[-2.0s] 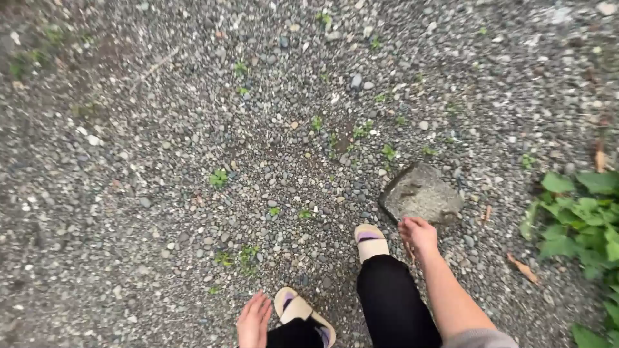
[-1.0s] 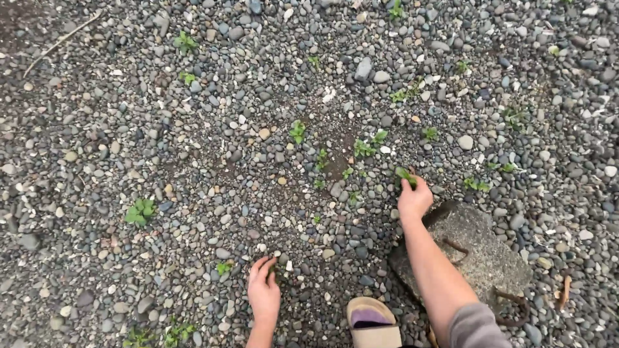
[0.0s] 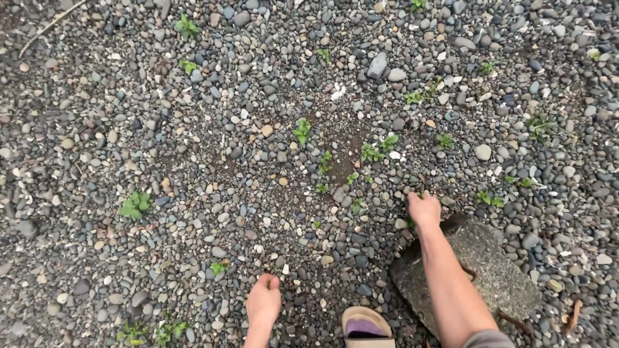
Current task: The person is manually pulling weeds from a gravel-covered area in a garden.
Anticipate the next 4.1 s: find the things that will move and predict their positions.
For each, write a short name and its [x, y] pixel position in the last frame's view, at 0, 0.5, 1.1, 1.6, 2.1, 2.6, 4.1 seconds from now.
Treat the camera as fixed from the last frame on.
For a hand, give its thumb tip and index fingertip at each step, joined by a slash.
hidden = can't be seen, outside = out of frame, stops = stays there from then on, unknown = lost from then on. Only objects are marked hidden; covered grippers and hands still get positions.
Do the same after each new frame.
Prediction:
bunch of leafy green weeds: [291, 214] [305, 180] [333, 170] [323, 149] [312, 128] [321, 182] [346, 173]
bunch of green weeds with roots: [421, 191] [399, 146] [393, 144] [372, 142] [414, 125] [441, 138] hidden
left hand: [272, 281]/[277, 283] [309, 188]/[303, 174] [322, 177]/[331, 172] [325, 136]/[297, 125] [301, 139]/[302, 133] [323, 188]/[307, 183] [339, 179]/[341, 171]
right hand: [412, 193]/[427, 195] [391, 154]/[394, 142] [384, 153]/[383, 153] [361, 154]/[375, 153] [398, 140]/[401, 147] [439, 150]/[446, 150] [359, 209]/[359, 207]

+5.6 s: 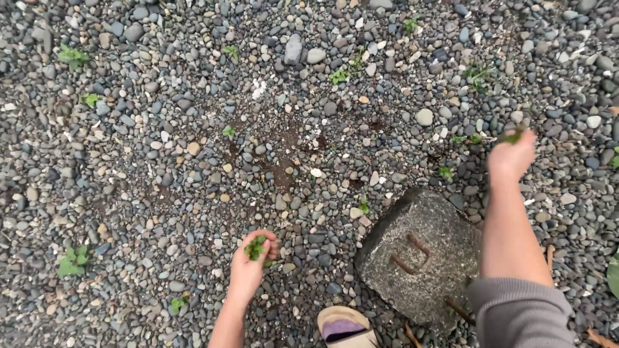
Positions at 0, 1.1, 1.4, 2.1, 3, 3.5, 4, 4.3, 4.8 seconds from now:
bunch of leafy green weeds: [255, 248] [253, 267] [232, 342] outside outside outside outside outside outside
bunch of green weeds with roots: [513, 136] [457, 138] [428, 108] [183, 255] outside outside [191, 283] [198, 282] [171, 257]
left hand: [268, 245]/[276, 241] [264, 265]/[271, 261] outside/[235, 339] outside outside outside outside outside outside
right hand: [512, 148]/[511, 131] [469, 147]/[467, 135] [414, 104]/[419, 108] [177, 272]/[189, 260] outside outside [184, 297]/[211, 275] [190, 301]/[211, 277] [159, 264]/[182, 262]

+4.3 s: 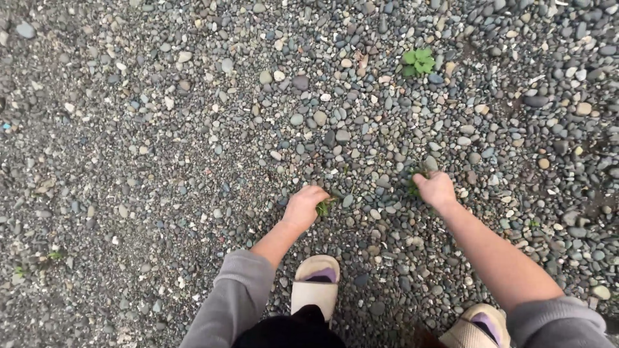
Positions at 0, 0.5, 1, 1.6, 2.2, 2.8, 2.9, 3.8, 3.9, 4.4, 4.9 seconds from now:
bunch of leafy green weeds: [324, 207] [350, 186] [400, 59] [398, 82] [476, 70] [558, 16] outside outside outside [593, 104] [614, 120]
bunch of green weeds with roots: [419, 177] [497, 156] [515, 250] [591, 237] outside outside outside outside outside outside outside
left hand: [318, 201]/[328, 196] [356, 187]/[364, 183] [404, 79]/[416, 56] [390, 84]/[383, 83] [484, 97]/[464, 78] [559, 23]/[556, 12] outside outside outside [604, 124]/[586, 110] [617, 132]/[615, 122]
right hand: [405, 181]/[420, 183] [484, 149]/[488, 166] [513, 243]/[514, 259] [595, 233]/[584, 247] outside outside outside outside outside outside outside

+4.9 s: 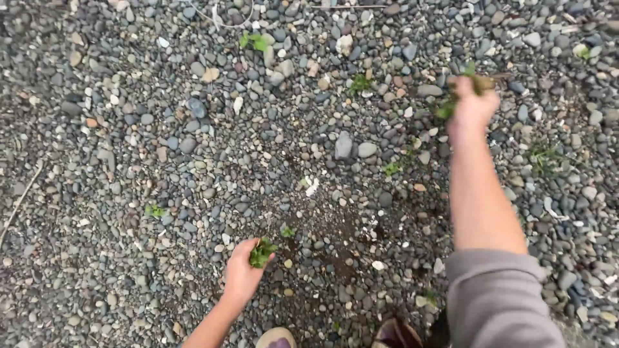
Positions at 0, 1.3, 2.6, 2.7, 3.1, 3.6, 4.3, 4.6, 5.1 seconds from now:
bunch of leafy green weeds: [261, 252] [388, 177] [316, 244] [312, 253] [304, 269] [299, 276] [306, 263] [310, 256] [359, 193]
bunch of green weeds with roots: [462, 93] [535, 156] hidden hidden hidden hidden hidden hidden hidden
small clump of green weed sprigs: [361, 84] [361, 84] [361, 84] [361, 84] [346, 80] [374, 73] [451, 98] [451, 108] [389, 179]
left hand: [272, 255]/[266, 245] [378, 171]/[393, 166] [325, 236]/[331, 239] [323, 241]/[316, 254] [313, 255]/[318, 264] [308, 258]/[302, 274] [318, 252]/[319, 257] [322, 242]/[321, 250] [369, 190]/[367, 175]
right hand: [464, 79]/[469, 74] [540, 172]/[546, 149] [479, 175]/[485, 187] [452, 137]/[448, 141] [352, 84]/[355, 76] [374, 81]/[372, 77] [451, 101]/[457, 94] [449, 113]/[456, 107] [366, 180]/[363, 193]

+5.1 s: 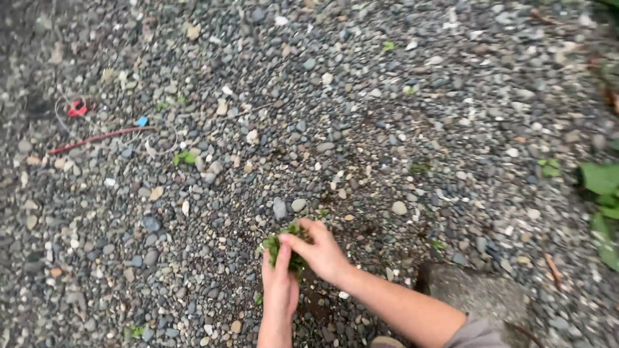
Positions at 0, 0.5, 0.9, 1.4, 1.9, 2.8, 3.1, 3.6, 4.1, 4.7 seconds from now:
bunch of leafy green weeds: [283, 249] [374, 201] hidden hidden outside outside outside outside outside outside
left hand: [289, 244]/[289, 233] [411, 207]/[379, 190] outside outside outside outside outside outside outside outside
right hand: [281, 239]/[285, 249] [401, 170]/[373, 187] unknown

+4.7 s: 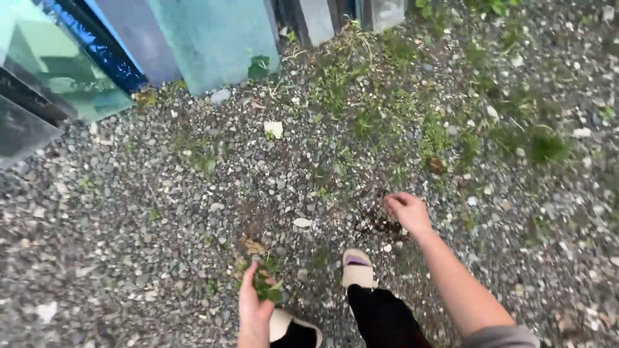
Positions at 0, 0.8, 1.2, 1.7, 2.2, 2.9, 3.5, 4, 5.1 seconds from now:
bunch of leafy green weeds: [263, 282] [282, 258] [271, 264] [264, 264] [272, 279] [286, 241] [280, 237] [278, 239] [330, 261]
dry brown leaf: [252, 246] [252, 246] [252, 246] [250, 260] [259, 280] [267, 228] [264, 227] [264, 233] [316, 241]
thin grassy weed tuft: hidden [348, 200] [348, 200] [348, 203] [346, 209] [314, 183] [313, 184] [331, 192] [390, 176]
left hand: [255, 263]/[257, 264] [292, 257]/[280, 255] [277, 274]/[269, 273] [274, 261]/[269, 273] [279, 276]/[284, 281] [281, 246]/[277, 239] [281, 245]/[280, 247] [285, 245]/[281, 251] [325, 268]/[325, 270]
right hand: [390, 200]/[384, 200] [328, 194]/[328, 192] [354, 184]/[360, 184] [344, 193]/[352, 197] [347, 202]/[349, 208] [324, 179]/[326, 177] [318, 187]/[321, 189] [332, 192]/[336, 195] [394, 177]/[399, 180]

